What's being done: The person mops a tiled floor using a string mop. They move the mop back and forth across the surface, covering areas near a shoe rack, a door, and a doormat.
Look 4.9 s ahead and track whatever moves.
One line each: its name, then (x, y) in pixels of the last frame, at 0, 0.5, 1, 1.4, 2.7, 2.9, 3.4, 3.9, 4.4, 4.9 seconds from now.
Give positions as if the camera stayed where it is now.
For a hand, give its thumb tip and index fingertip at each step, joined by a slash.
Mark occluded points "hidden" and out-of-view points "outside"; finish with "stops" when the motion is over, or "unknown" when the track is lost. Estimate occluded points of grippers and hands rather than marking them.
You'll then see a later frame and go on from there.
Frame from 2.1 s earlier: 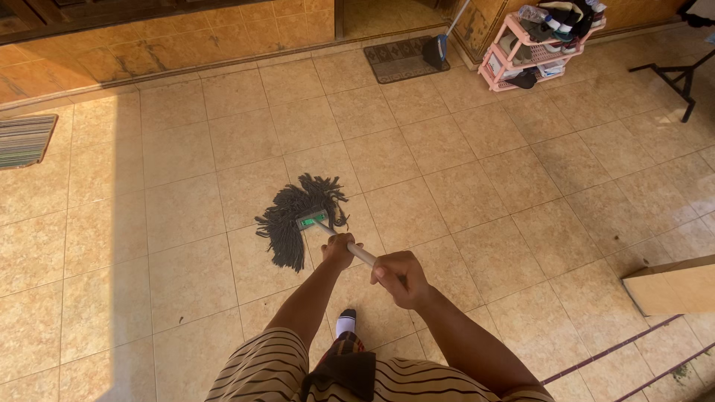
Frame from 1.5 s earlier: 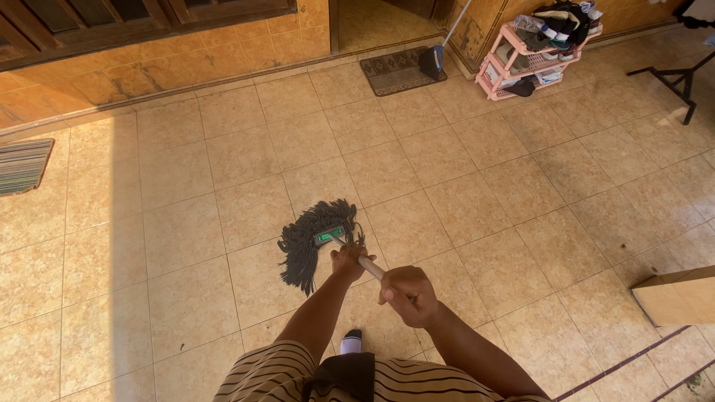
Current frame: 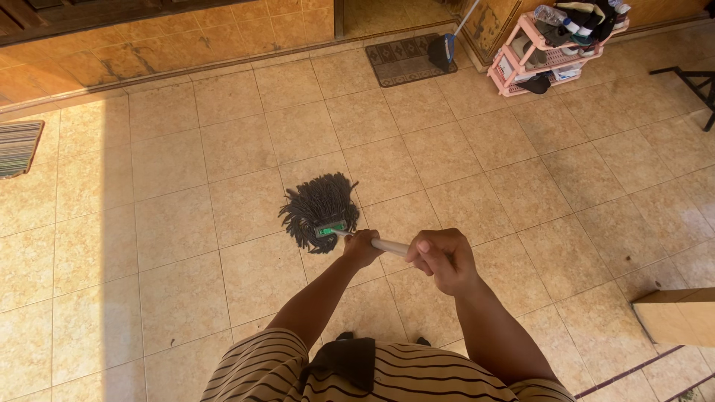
dark string mop with green clamp: (333, 230) (354, 244) (347, 196) (376, 261) (395, 230) (374, 197) (375, 211) (373, 198) (379, 205) (376, 185)
left hand: (385, 250)/(377, 245) (399, 249)/(391, 255) (381, 233)/(373, 234) (411, 255)/(403, 259) (426, 238)/(417, 248) (406, 224)/(398, 232) (407, 232)/(399, 228) (402, 219)/(393, 227) (419, 229)/(405, 232) (405, 222)/(396, 229)
right hand: (422, 240)/(414, 264) (448, 247)/(435, 269) (410, 271)/(413, 281) (477, 238)/(468, 262) (515, 249)/(498, 266) (461, 255)/(460, 269) (462, 216)/(457, 236) (444, 233)/(439, 246) (475, 231)/(472, 252) (455, 256)/(459, 266)

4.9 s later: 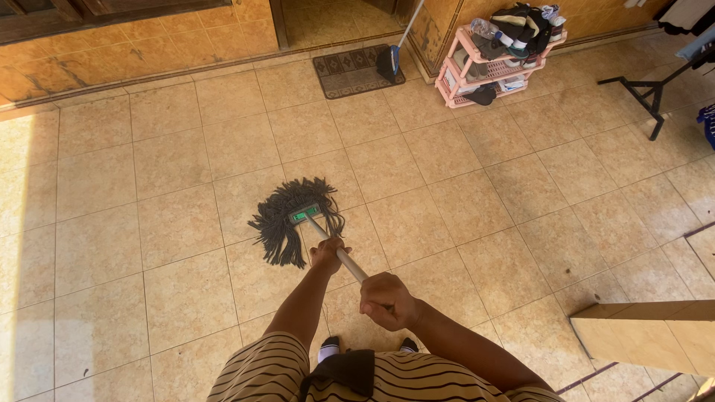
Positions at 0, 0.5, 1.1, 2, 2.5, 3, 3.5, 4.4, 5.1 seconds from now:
dark string mop with green clamp: (307, 217) (331, 268) (352, 206) (390, 242) (365, 232) (395, 210) (397, 226) (426, 181) (457, 184)
left hand: (351, 248)/(342, 255) (381, 276)/(372, 275) (384, 244)/(376, 241) (420, 251)/(411, 258) (402, 257)/(398, 257) (422, 236)/(413, 239) (444, 251)/(431, 250) (445, 216)/(436, 216) (467, 207)/(458, 211)
right hand: (363, 305)/(371, 313) (432, 267)/(426, 288) (423, 286)/(430, 295) (497, 277)/(488, 292) (480, 273)/(475, 288) (474, 255)/(472, 270) (546, 207)/(525, 231) (525, 202)/(509, 222) (554, 188)/(541, 208)

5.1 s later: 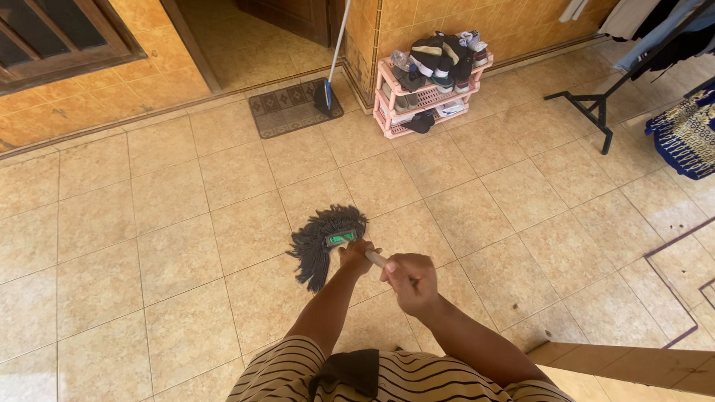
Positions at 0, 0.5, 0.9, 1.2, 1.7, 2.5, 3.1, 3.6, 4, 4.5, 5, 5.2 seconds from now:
dark string mop with green clamp: (342, 238) (365, 243) (385, 262) (388, 210) (407, 283) (404, 223) (413, 237) (455, 205) (462, 247) (480, 202) (503, 242) (506, 230)
left hand: (380, 251)/(373, 255) (412, 258)/(401, 254) (431, 258)/(426, 259) (408, 242)/(404, 243) (464, 283)/(452, 279) (446, 249)/(440, 244) (458, 249)/(450, 247) (472, 235)/(463, 234) (498, 245)/(486, 248) (482, 236)/(472, 238) (527, 261)/(513, 260) (525, 256)/(516, 255)
right hand: (392, 262)/(388, 281) (463, 231)/(453, 256) (514, 218)/(495, 244) (448, 260)/(441, 276) (563, 224)/(542, 250) (507, 212)/(489, 231) (551, 191)/(532, 218) (536, 228)/(529, 250) (627, 178)/(609, 208) (540, 244)/(545, 261) (671, 209)/(646, 241) (671, 226)/(642, 252)

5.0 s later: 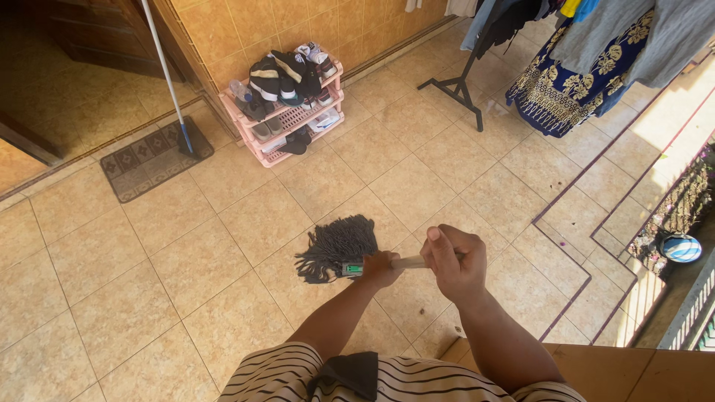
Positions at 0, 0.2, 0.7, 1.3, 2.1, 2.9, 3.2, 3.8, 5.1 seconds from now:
dark string mop with green clamp: (352, 268) (355, 253) (363, 245) (382, 228) (370, 200) (340, 201) (347, 170) (349, 195) (301, 166)
left hand: (405, 265)/(395, 267) (404, 259)/(398, 260) (410, 261)/(400, 261) (413, 251)/(402, 252) (399, 229)/(389, 229) (390, 211)/(380, 220) (382, 206)/(375, 211) (386, 198)/(382, 199) (339, 190)/(333, 197)
right hand: (437, 226)/(432, 259) (445, 241)/(436, 269) (444, 250)/(435, 277) (423, 253)/(413, 270) (389, 223)/(395, 244) (420, 179)/(412, 205) (399, 202)/(399, 218) (435, 118)/(432, 148) (356, 179)/(365, 191)

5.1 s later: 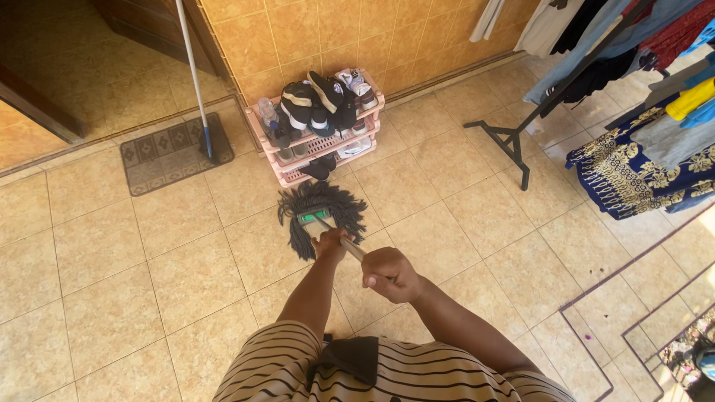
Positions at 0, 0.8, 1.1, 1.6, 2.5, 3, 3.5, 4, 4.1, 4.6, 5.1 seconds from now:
dark string mop with green clamp: (316, 217) (283, 240) (282, 210) (254, 278) (241, 282) (211, 232) (175, 273) (161, 217) (157, 231) (142, 264) (139, 206)
left hand: (353, 236)/(346, 241) (334, 246)/(331, 247) (325, 242)/(317, 245) (316, 271)/(310, 273) (303, 263)/(298, 266) (275, 247)/(270, 248) (256, 251)/(255, 257) (238, 241)/(233, 246) (239, 240)/(235, 245) (234, 244)/(233, 247) (219, 220)/(217, 224)
right hand: (367, 279)/(375, 288) (311, 266)/(314, 277) (282, 302)/(297, 307) (306, 289)/(316, 305) (278, 298)/(292, 309) (232, 297)/(253, 303) (171, 261)/(193, 274) (152, 304)/(178, 304) (155, 285)/(182, 288) (154, 242)/(176, 260) (142, 239)/(164, 244)

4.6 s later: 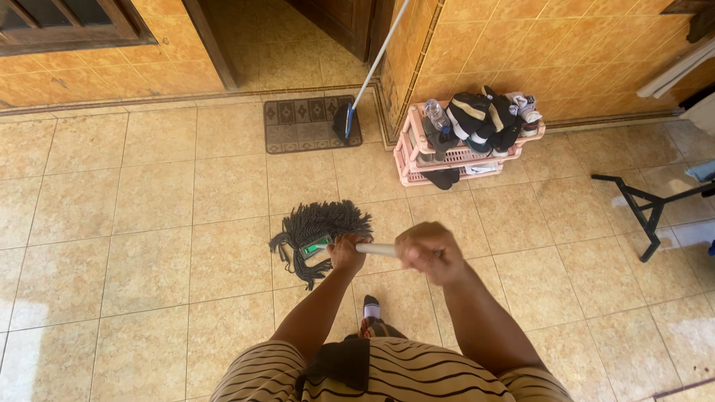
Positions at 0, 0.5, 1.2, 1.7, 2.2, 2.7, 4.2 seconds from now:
dark string mop with green clamp: (317, 246) (317, 187) (306, 194) (273, 186) (227, 233) (242, 182) (199, 247)
left hand: (369, 240)/(365, 242) (354, 212)/(350, 214) (340, 202)/(337, 212) (331, 204)/(324, 208) (296, 224)/(295, 228) (298, 212)/(293, 215) (282, 242)/(275, 246)
right hand: (413, 249)/(412, 267) (377, 236)/(385, 243) (347, 215)/(358, 224) (319, 203)/(329, 213) (230, 216)/(251, 230) (239, 239)/(253, 247) (216, 239)/(219, 251)

